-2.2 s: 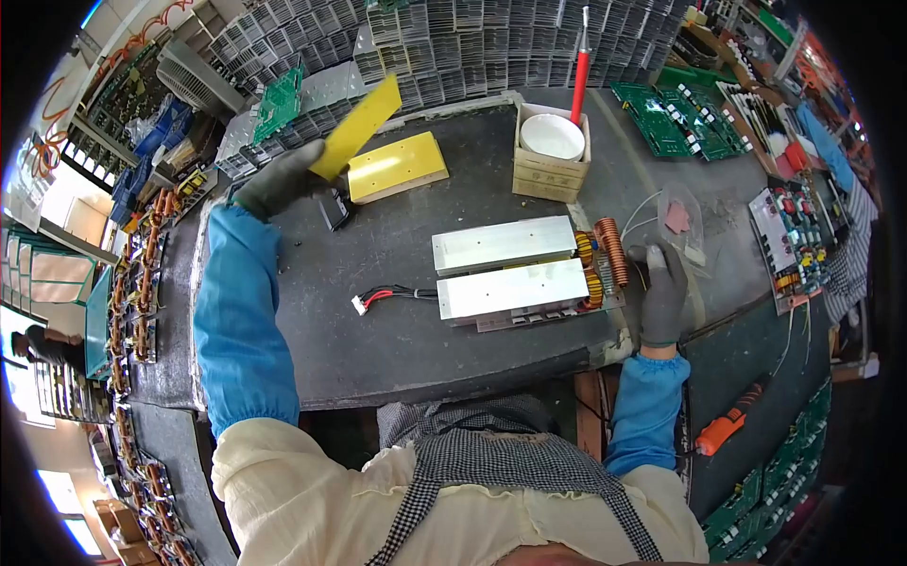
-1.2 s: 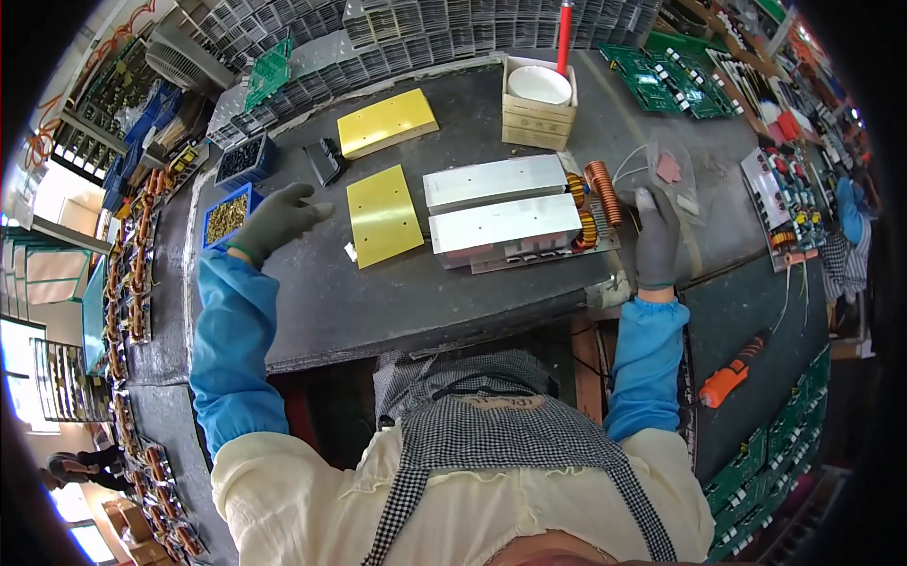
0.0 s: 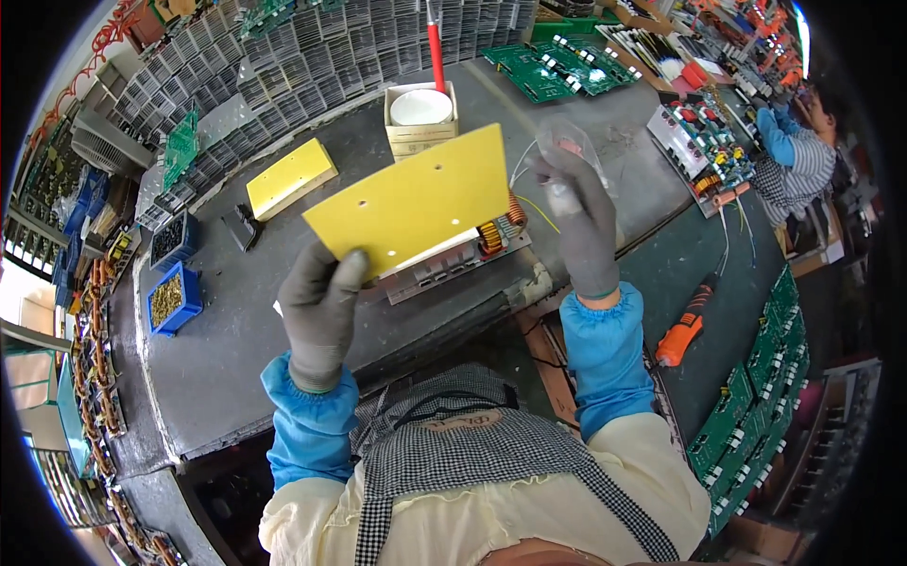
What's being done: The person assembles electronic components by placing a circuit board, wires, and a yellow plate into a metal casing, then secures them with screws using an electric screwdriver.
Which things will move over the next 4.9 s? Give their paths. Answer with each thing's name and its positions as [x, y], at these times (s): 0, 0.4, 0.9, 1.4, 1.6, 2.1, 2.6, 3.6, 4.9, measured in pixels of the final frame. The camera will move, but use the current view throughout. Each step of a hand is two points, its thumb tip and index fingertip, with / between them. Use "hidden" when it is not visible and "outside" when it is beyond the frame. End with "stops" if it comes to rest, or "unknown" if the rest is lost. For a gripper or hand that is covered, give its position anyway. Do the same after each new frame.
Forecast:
yellow plate with holes: [412, 202] [406, 208] [412, 237] [411, 238] [413, 236] [403, 243] stops
left hand: [358, 259]/[354, 238] [346, 230]/[341, 214] [346, 247]/[322, 231] [342, 241]/[327, 220] [345, 239]/[330, 220] [202, 254]/[184, 241] [174, 234]/[171, 227] [139, 224]/[146, 222] [284, 230]/[309, 248]
right hand: [554, 178]/[543, 155] [476, 180]/[473, 145] [469, 204]/[462, 183] [468, 204]/[461, 187] [470, 203]/[462, 187] [503, 180]/[491, 165] [492, 183]/[481, 171] [494, 191]/[482, 177] [313, 217]/[288, 192]

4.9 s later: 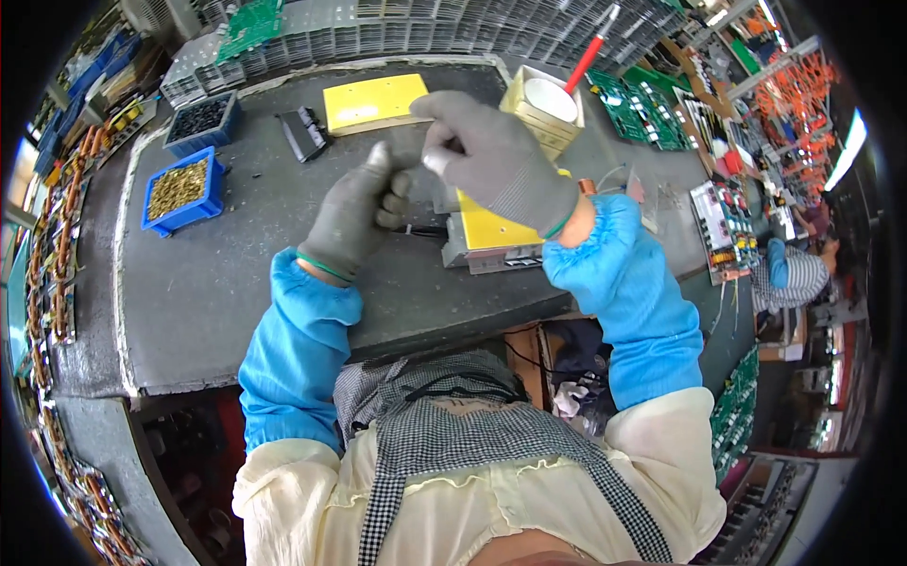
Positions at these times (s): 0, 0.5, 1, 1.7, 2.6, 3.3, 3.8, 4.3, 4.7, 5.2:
left hand: [392, 154]/[411, 185] [375, 162]/[389, 153] [387, 155]/[408, 161] [401, 189]/[405, 189] [360, 159]/[382, 156] [374, 160]/[389, 155] [391, 161]/[412, 176] [402, 165]/[419, 192] [395, 180]/[416, 181] [382, 172]/[396, 167]
right hand: [441, 155]/[422, 116] [502, 173]/[489, 146] [499, 169]/[484, 144] [402, 177]/[393, 145] [550, 174]/[540, 144] [544, 174]/[530, 148] [553, 176]/[541, 152] [436, 193]/[418, 154] [484, 184]/[476, 149] [516, 220]/[509, 199]

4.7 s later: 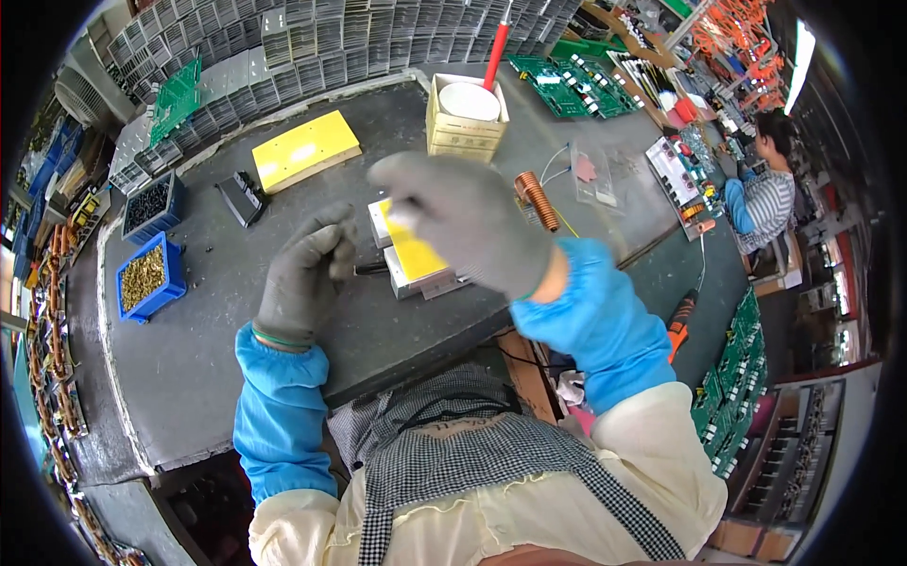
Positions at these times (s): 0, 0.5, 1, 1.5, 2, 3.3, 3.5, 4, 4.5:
left hand: [325, 228]/[346, 223] [316, 221]/[330, 211] [322, 215]/[338, 207] [329, 220]/[351, 215] [324, 218]/[340, 232] [277, 225]/[283, 203] [276, 224]/[285, 203] [273, 226]/[283, 206] [284, 216]/[288, 200]
right hand: [401, 213]/[383, 182] [450, 237]/[437, 218] [447, 247]/[429, 230] [445, 252]/[431, 235] [348, 243]/[320, 215] [493, 225]/[478, 185] [484, 230]/[483, 202] [483, 231]/[483, 202] [506, 225]/[494, 201]

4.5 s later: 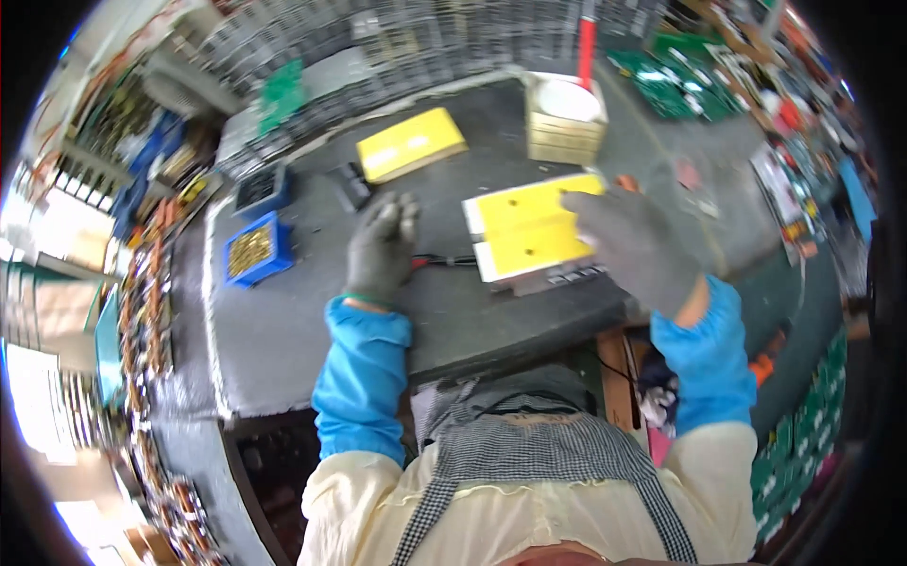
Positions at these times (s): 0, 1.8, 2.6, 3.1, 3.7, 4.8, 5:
green circuit board: [281, 96] [275, 98] outside [755, 279] [798, 181] [551, 218] [553, 219]
left hand: [384, 209]/[388, 194] [324, 116]/[308, 104] [304, 85]/[349, 69] [678, 304]/[687, 272] [578, 328]/[607, 295] [530, 302]/[487, 181] [532, 300]/[490, 180]
right hand: [591, 231]/[578, 206] [686, 272]/[689, 262] [716, 270]/[725, 246] [743, 350]/[717, 223] [738, 268]/[734, 174] [620, 231]/[571, 165] [624, 240]/[571, 168]

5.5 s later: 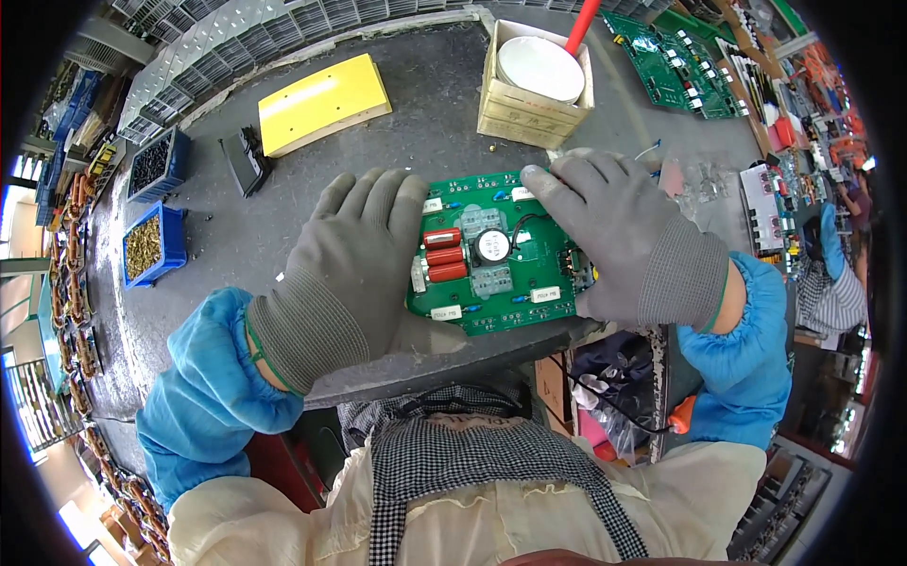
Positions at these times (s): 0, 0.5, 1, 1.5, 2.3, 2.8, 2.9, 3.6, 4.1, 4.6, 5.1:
green circuit board: [503, 252] [641, 195] [508, 260] [501, 248] [501, 249] [499, 236] [524, 235] [529, 231] [520, 216] [516, 203] [514, 209]
left hand: [452, 349]/[416, 180] [369, 378]/[276, 138] [457, 366]/[427, 187] [456, 348]/[419, 179] [435, 343]/[395, 189] [418, 296]/[396, 224] [421, 288]/[405, 225] [413, 279]/[409, 201] [406, 300]/[408, 218] [394, 291]/[405, 214] [407, 300]/[405, 218]
right hand: [585, 268]/[544, 174] [670, 289]/[665, 140] [588, 283]/[547, 184] [587, 275]/[542, 174] [576, 276]/[518, 150] [576, 268]/[504, 135] [563, 259]/[517, 112] [596, 297]/[599, 279] [539, 267]/[557, 247] [526, 259]/[544, 242] [532, 263]/[544, 248]

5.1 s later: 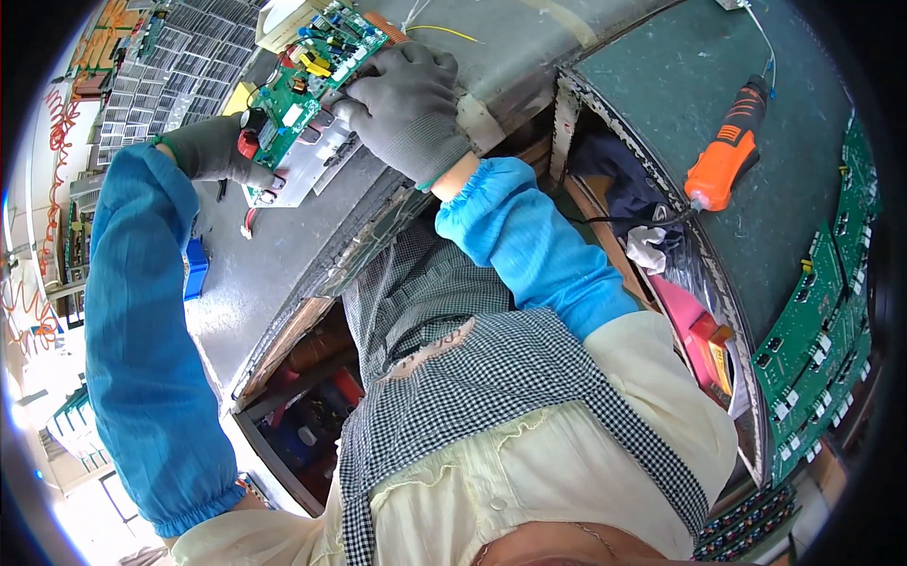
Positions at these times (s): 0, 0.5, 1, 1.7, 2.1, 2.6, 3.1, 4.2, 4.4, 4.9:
green circuit board: [305, 88] [321, 87] [305, 99] [300, 102] [312, 91] [309, 99] [301, 99] [277, 139] stops
red and black wires with white connector: [249, 219] [249, 219] [249, 219] [249, 219] [249, 219] [249, 219] [249, 219] [272, 199] [236, 190] [221, 184]
left hand: [273, 187]/[272, 145] [278, 183]/[272, 141] [283, 174]/[281, 140] [288, 177]/[284, 146] [277, 179]/[272, 142] [277, 182]/[270, 145] [290, 179]/[277, 146] [265, 225]/[251, 214] [225, 211]/[225, 196] [208, 182]/[228, 152]
right hand: [342, 107]/[355, 91] [350, 104]/[363, 91] [366, 96]/[373, 84] [371, 98]/[378, 85] [348, 92]/[362, 80] [345, 92]/[359, 81] [289, 122]/[259, 82] [333, 137]/[255, 113] [335, 136]/[257, 111] [329, 143]/[254, 115]

